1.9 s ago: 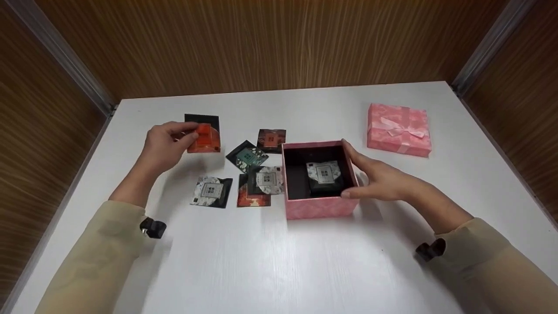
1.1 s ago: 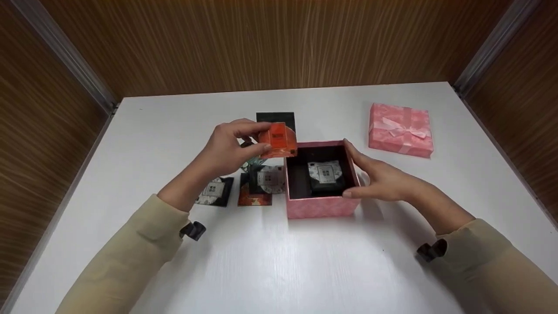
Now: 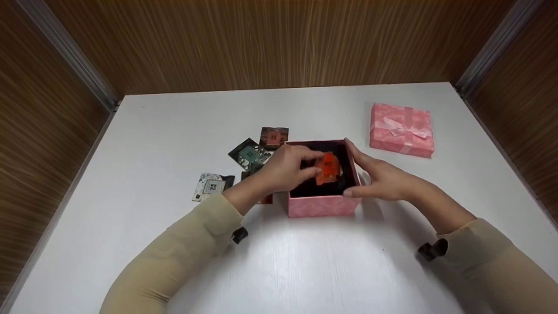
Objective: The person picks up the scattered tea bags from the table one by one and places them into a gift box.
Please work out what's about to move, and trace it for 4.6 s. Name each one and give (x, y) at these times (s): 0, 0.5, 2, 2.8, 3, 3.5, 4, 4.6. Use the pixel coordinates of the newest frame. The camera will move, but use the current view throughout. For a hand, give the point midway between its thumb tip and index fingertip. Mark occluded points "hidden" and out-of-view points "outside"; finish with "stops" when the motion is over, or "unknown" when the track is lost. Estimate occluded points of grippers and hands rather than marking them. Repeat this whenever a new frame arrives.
left hand: (329, 161) (331, 165) (327, 174) (333, 153) (316, 136) (244, 137) (222, 169) (228, 181)

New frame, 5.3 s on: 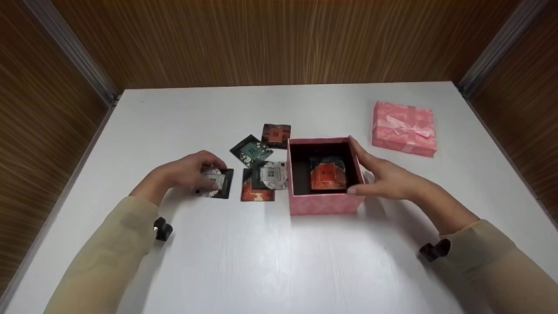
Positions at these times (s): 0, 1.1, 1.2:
white floral tea bag: (215, 182) (223, 162) (230, 156)
left hand: (226, 177) (225, 154) (228, 150)

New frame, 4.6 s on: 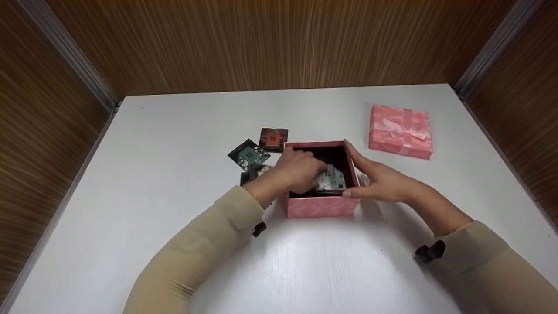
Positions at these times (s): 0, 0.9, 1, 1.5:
left hand: (329, 174) (325, 148) (312, 133) (258, 131)

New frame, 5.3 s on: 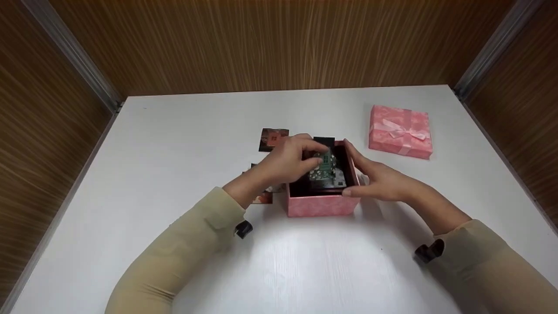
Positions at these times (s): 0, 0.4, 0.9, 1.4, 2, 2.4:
green floral tea bag: (323, 160) (329, 172) stops
left hand: (330, 154) (337, 163) (335, 167) (332, 172) (332, 171) (335, 162)

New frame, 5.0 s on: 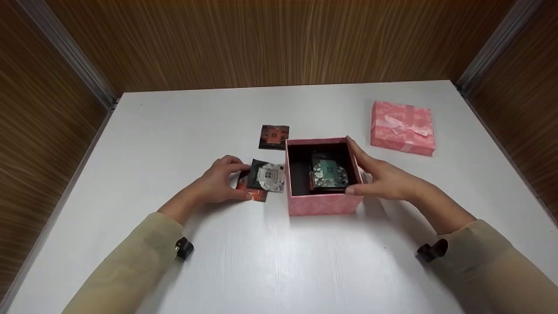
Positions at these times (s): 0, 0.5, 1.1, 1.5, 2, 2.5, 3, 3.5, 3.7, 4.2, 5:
red-brown and black tea bag: (251, 188) (251, 187) (239, 183) (236, 180) (235, 175) (229, 170) (229, 163) (233, 152) (236, 144) (271, 132) (327, 159)
left hand: (256, 180) (258, 179) (244, 179) (240, 176) (239, 170) (234, 164) (232, 154) (238, 143) (241, 140) (272, 130) (328, 155)

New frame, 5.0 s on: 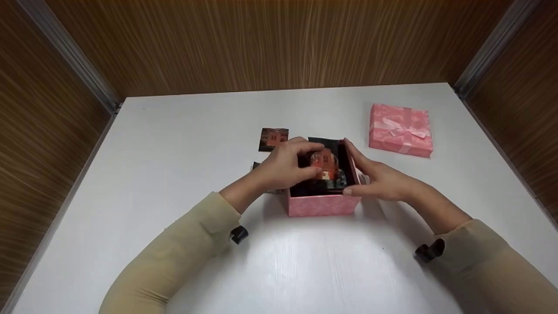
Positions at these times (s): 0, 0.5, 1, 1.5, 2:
red-brown and black tea bag: (324, 160) (328, 167) (328, 170) stops
left hand: (326, 157) (332, 161) stops

